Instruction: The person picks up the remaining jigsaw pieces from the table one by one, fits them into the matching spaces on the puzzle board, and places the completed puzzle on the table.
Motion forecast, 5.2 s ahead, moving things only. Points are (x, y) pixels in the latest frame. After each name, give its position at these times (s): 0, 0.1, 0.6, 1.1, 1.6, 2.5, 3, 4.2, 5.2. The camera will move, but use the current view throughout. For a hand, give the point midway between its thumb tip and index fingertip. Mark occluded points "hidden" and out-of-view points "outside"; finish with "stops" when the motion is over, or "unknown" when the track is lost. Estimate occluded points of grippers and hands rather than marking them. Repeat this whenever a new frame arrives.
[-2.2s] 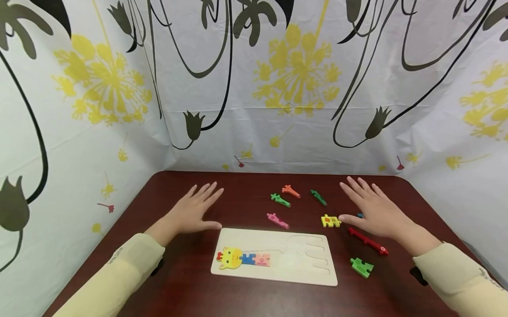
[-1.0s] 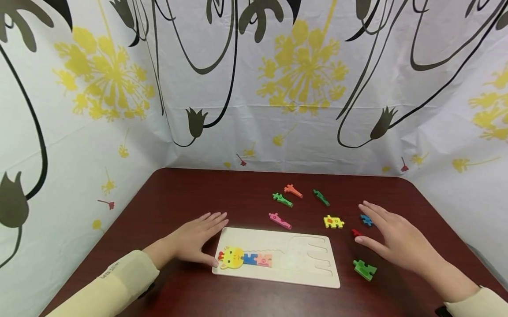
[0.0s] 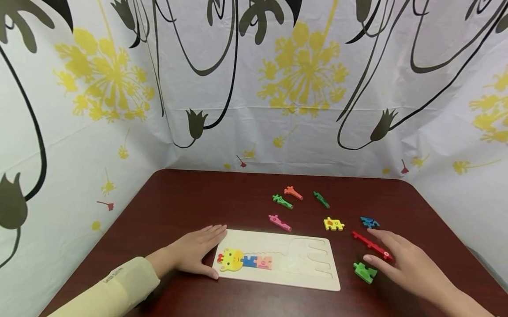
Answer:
wide light green jigsaw piece: (365, 272) (365, 272) (365, 272) (365, 272) (365, 272) (365, 272) (365, 273) (367, 266) (349, 253)
right hand: (371, 245) (372, 247) (374, 259) (380, 274) (379, 277) (373, 278) (372, 277) (375, 270) (356, 256)

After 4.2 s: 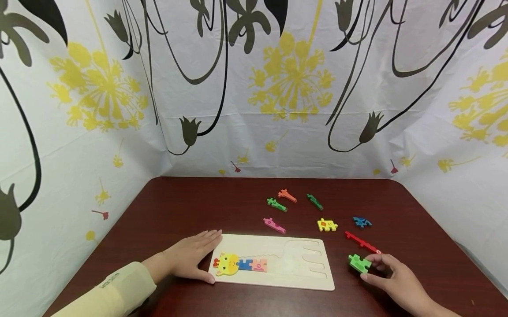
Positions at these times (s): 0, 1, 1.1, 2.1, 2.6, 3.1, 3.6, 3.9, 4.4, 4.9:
wide light green jigsaw piece: (360, 263) (341, 251) (336, 251) (303, 249) (291, 250) (282, 255) (278, 259) (277, 261) stops
right hand: (367, 268) (348, 254) (343, 254) (311, 251) (300, 253) (291, 257) (287, 260) (285, 262) (284, 265) (283, 266)

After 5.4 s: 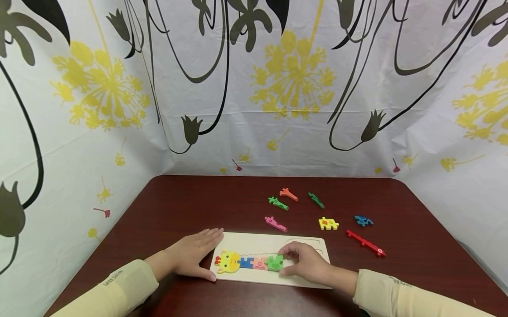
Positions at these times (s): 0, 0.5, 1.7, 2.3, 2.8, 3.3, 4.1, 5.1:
right hand: (282, 265) (282, 265) (282, 267) (282, 267) (282, 265) (284, 262) (293, 249) (324, 233)

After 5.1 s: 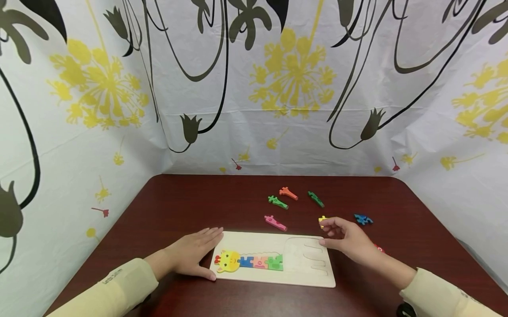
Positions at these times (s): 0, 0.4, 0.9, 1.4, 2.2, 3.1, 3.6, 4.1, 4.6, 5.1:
long red jigsaw piece: (379, 248) (379, 248) (379, 248) (379, 248) (379, 248) (379, 248) (375, 246) (374, 246) (372, 242) (372, 238)
right hand: (324, 232) (340, 229) (364, 227) (383, 234) (384, 248) (381, 251) (380, 251) (381, 250) (383, 248) (385, 244)

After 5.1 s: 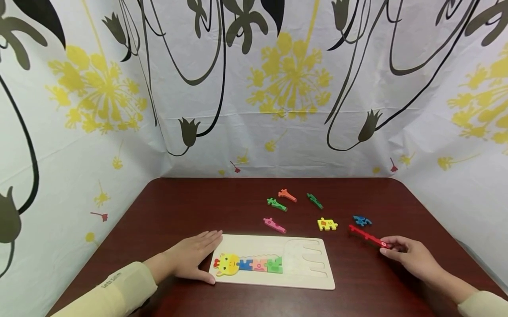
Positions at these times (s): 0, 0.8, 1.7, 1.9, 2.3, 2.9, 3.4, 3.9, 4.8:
long red jigsaw piece: (368, 237) (360, 225) (337, 220) (333, 220) (322, 221) (308, 225) (297, 229) (285, 235) (267, 243)
right hand: (384, 245) (375, 234) (352, 228) (348, 228) (337, 229) (324, 232) (313, 237) (301, 241) (284, 247)

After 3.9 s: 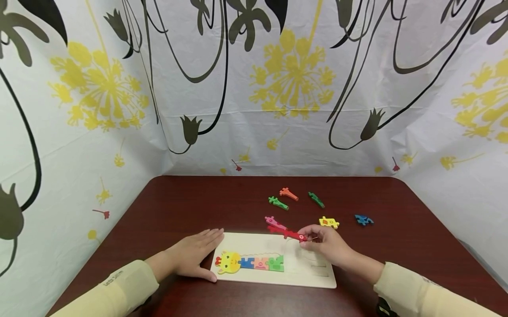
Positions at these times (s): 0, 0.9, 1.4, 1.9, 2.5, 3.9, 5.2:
long red jigsaw piece: (287, 233) (269, 241) (263, 246) (261, 250) (261, 252) stops
right hand: (303, 239) (286, 245) (280, 250) (277, 254) (276, 256) stops

